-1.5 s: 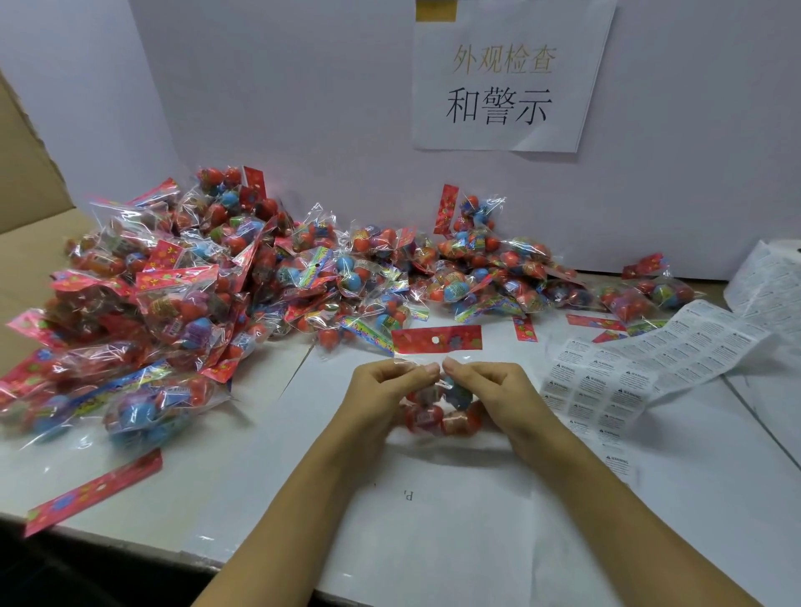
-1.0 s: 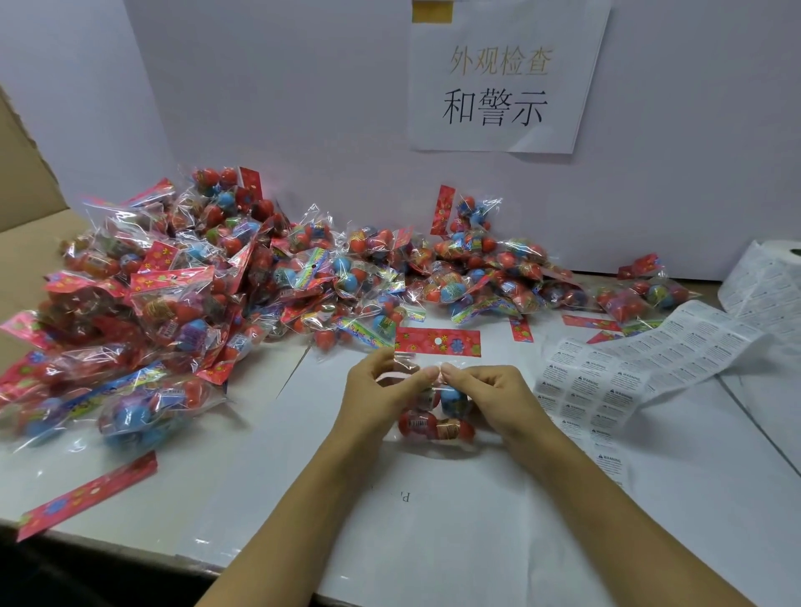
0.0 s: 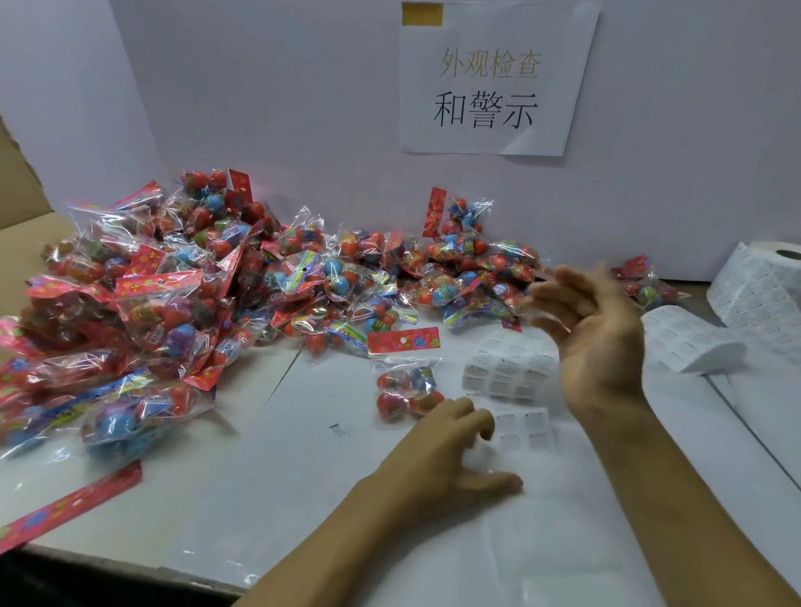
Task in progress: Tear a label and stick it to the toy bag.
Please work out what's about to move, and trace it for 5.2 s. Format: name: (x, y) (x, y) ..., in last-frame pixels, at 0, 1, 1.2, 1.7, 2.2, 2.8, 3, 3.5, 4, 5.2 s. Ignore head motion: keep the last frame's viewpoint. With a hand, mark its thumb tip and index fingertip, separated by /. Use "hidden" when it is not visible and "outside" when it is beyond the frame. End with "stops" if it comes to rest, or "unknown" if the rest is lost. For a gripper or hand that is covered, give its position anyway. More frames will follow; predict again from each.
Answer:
long white strip of labels: (516, 369) (500, 349) (490, 352) (492, 354) (491, 361) (491, 355) (489, 356) (493, 355) (493, 378) (521, 386)
small white label sticker: hidden hidden hidden hidden hidden hidden (477, 411) (483, 408) (510, 361) (472, 377)
left hand: (522, 481)/(488, 447) (467, 422)/(458, 351) (461, 425)/(448, 356) (474, 419)/(451, 353) (473, 423)/(459, 361) (469, 420)/(458, 360) (472, 417)/(458, 358) (469, 424)/(457, 361) (490, 413)/(478, 401) (443, 379)/(426, 351)
right hand: (594, 267)/(549, 273) (478, 406)/(478, 396) (480, 405)/(480, 394) (472, 417)/(479, 411) (480, 410)/(484, 419) (482, 403)/(488, 414) (469, 413)/(475, 415) (486, 406)/(490, 416) (513, 362)/(513, 369) (475, 381)/(477, 383)

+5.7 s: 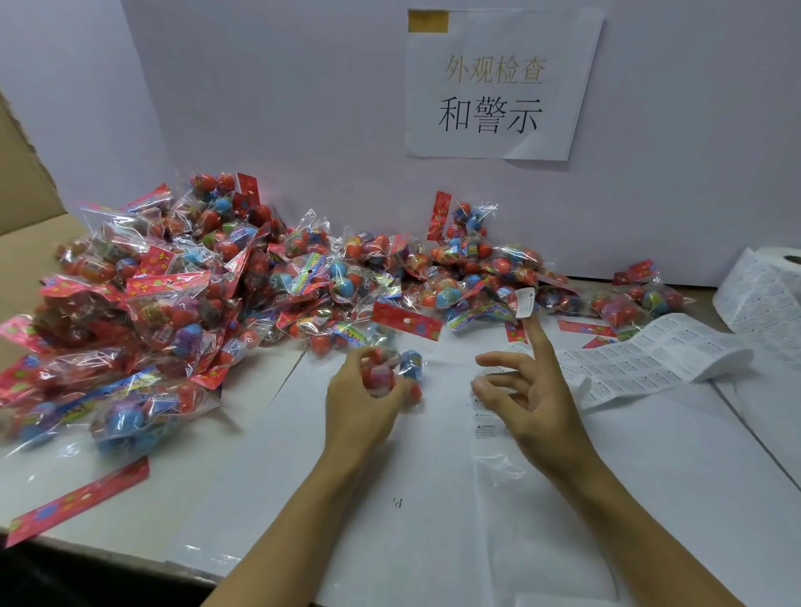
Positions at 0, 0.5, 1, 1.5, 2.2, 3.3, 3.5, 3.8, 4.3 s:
clear toy bag with red header: (393, 363) (461, 396) (466, 384) (447, 363) (438, 356) (429, 354) (431, 356) stops
small white label sticker: (524, 302) (550, 312) (542, 314) (519, 345) (466, 386) (460, 384) stops
left hand: (411, 378)/(385, 350) (455, 382)/(453, 377) (467, 395)/(459, 379) (463, 387)/(431, 317) (461, 398)/(450, 350) (447, 378)/(438, 354) (445, 378)/(439, 356) (449, 380)/(439, 354) (455, 393)/(443, 358)
right hand: (473, 382)/(521, 310) (485, 373)/(542, 315) (486, 368)/(538, 318) (525, 349)/(521, 354) (470, 390)/(473, 394) (469, 380)/(474, 382) (469, 381)/(478, 387) (486, 366)/(493, 371) (472, 374)/(469, 386)

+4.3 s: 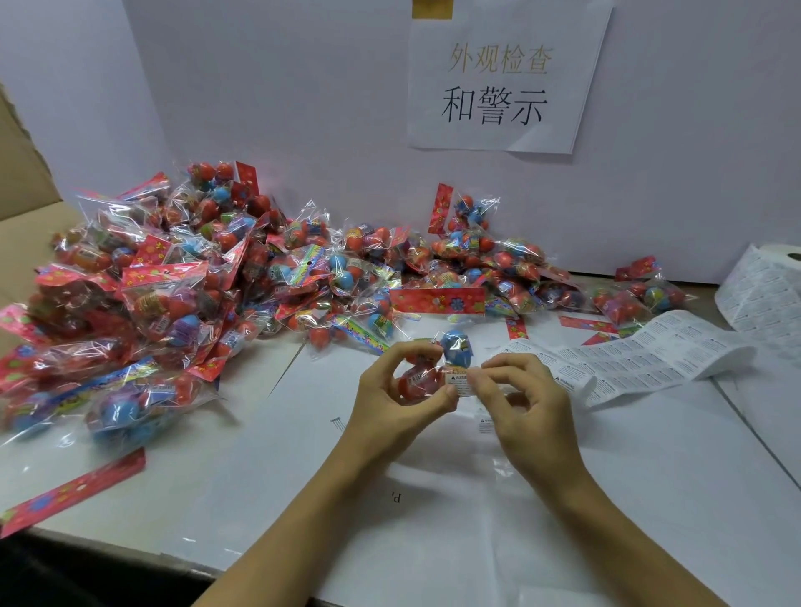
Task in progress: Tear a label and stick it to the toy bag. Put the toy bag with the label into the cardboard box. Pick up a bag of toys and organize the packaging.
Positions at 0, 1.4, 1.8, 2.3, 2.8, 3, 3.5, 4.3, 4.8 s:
clear toy bag with red header: (438, 352) (468, 365) (510, 333) outside outside outside hidden hidden hidden
small white label sticker: (459, 383) (491, 401) (530, 366) outside hidden hidden hidden hidden hidden
clear toy bag with blue-green header: (370, 322) (370, 322) (370, 322) (370, 322) (370, 322) (370, 322) (370, 322) (373, 323) (406, 384)
left hand: (455, 388)/(444, 352) (472, 404)/(419, 309) (488, 428)/(473, 404) (481, 428)/(468, 410) (478, 435)/(471, 432) (480, 428)/(472, 439) (423, 392)/(423, 394) (380, 327)/(368, 323) (403, 335)/(394, 305)
right hand: (473, 369)/(470, 381) (489, 369)/(501, 347) (526, 336)/(541, 324) outside/(729, 570) outside (663, 438)/(662, 439) (430, 380)/(427, 386) (438, 380)/(433, 388) (470, 343)/(462, 347)

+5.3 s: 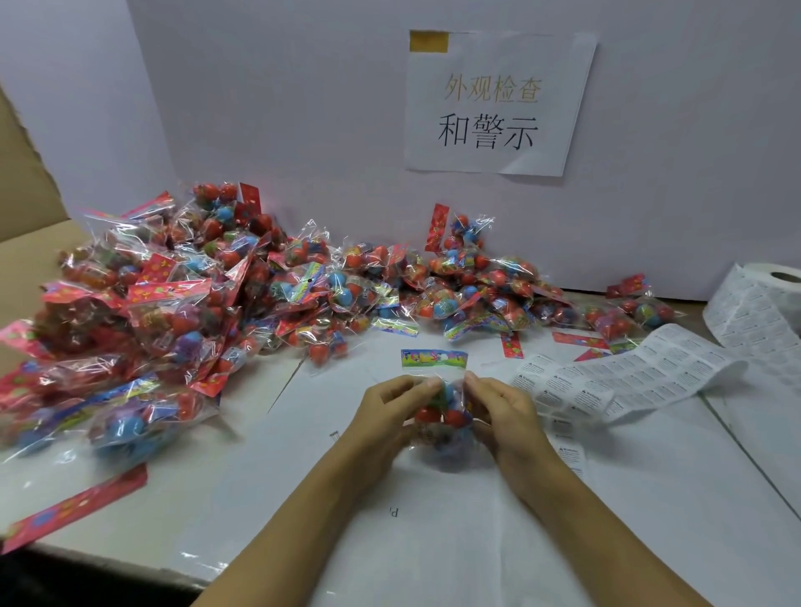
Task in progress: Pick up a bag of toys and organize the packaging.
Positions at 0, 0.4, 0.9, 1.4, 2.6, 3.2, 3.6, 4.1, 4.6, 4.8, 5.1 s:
clear toy bag with blue-green header: (439, 408) (435, 409) (431, 412) (440, 406) (431, 373) (440, 378) (440, 388) (452, 408) (468, 389) (466, 386) (442, 351)
left hand: (446, 382)/(449, 391) (435, 379)/(440, 387) (430, 381)/(434, 392) (436, 375)/(440, 390) (433, 386)/(423, 372) (427, 373)/(408, 387) (423, 375)/(430, 377) (443, 389)/(443, 397) (460, 411)/(446, 399) (454, 409)/(446, 406) (442, 384)/(442, 370)
right hand: (460, 373)/(446, 387) (446, 385)/(435, 397) (442, 387)/(436, 405) (450, 389)/(442, 395) (450, 382)/(444, 388) (442, 400)/(452, 380) (444, 380)/(441, 398) (455, 382)/(447, 381) (475, 366)/(459, 368) (476, 361)/(455, 369) (445, 380)/(430, 388)

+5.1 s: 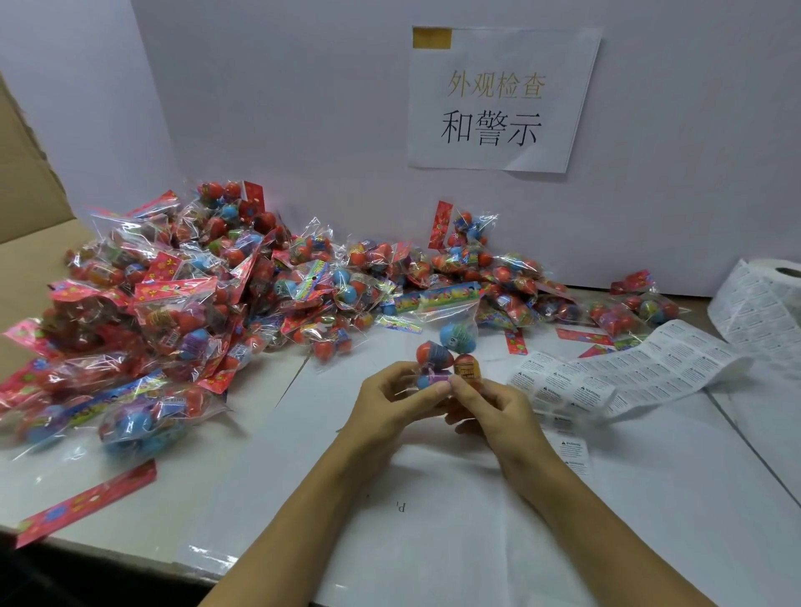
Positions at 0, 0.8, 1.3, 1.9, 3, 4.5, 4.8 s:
clear toy bag with blue-green header: (447, 348) (447, 343) (442, 336) (432, 339) (449, 347) (452, 419) (449, 432)
left hand: (448, 380)/(448, 366) (447, 391)/(437, 366) (426, 383)/(423, 366) (427, 378)/(407, 367) (442, 389)/(439, 383) (450, 386)/(449, 385) (449, 394)/(440, 403)
right hand: (451, 376)/(436, 384) (453, 383)/(444, 394) (459, 377)/(455, 381) (464, 375)/(494, 391) (443, 376)/(449, 397) (448, 383)/(441, 391) (447, 386)/(444, 406)

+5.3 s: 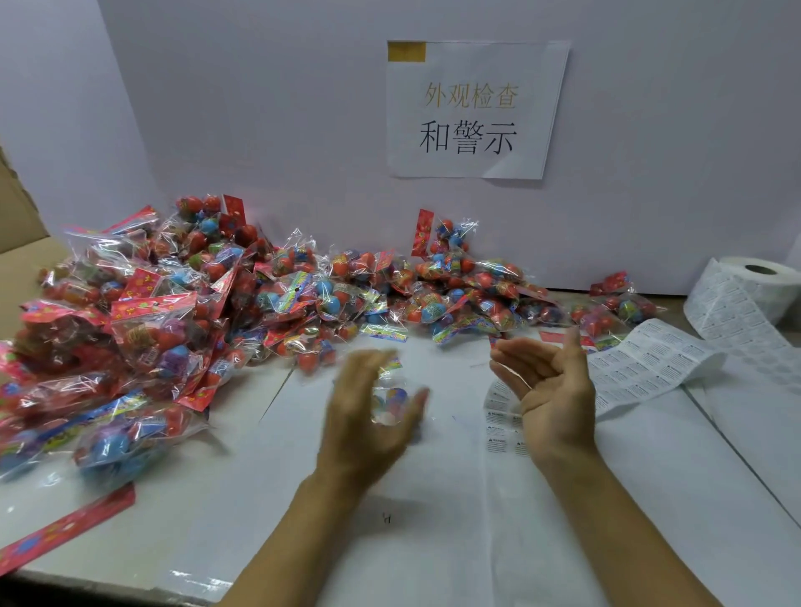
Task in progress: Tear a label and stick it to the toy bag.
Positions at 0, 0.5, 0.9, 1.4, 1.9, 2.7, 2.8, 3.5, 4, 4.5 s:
long white strip of labels: (516, 398) (495, 392) (465, 392) (460, 411) (447, 393) (466, 380) (468, 377) (516, 406) stops
small white label sticker: hidden hidden hidden hidden hidden (453, 435) (454, 435) (528, 356) (490, 370) (438, 394)
left hand: (424, 385)/(393, 347) (478, 462)/(474, 431) (420, 438)/(432, 392) (459, 458)/(440, 372) (452, 432)/(424, 362) (445, 440)/(438, 371) (442, 442)/(440, 372) (446, 405)/(452, 424) (444, 402)/(453, 393) (423, 381)/(449, 393)
right hand: (567, 329)/(509, 343) (539, 345)/(525, 379) (481, 405)/(479, 389) (487, 393)/(474, 390) (475, 411)/(473, 410) (447, 439)/(460, 447) (452, 437)/(466, 450) (542, 344)/(535, 357) (503, 359)/(502, 360) (445, 396)/(443, 385)

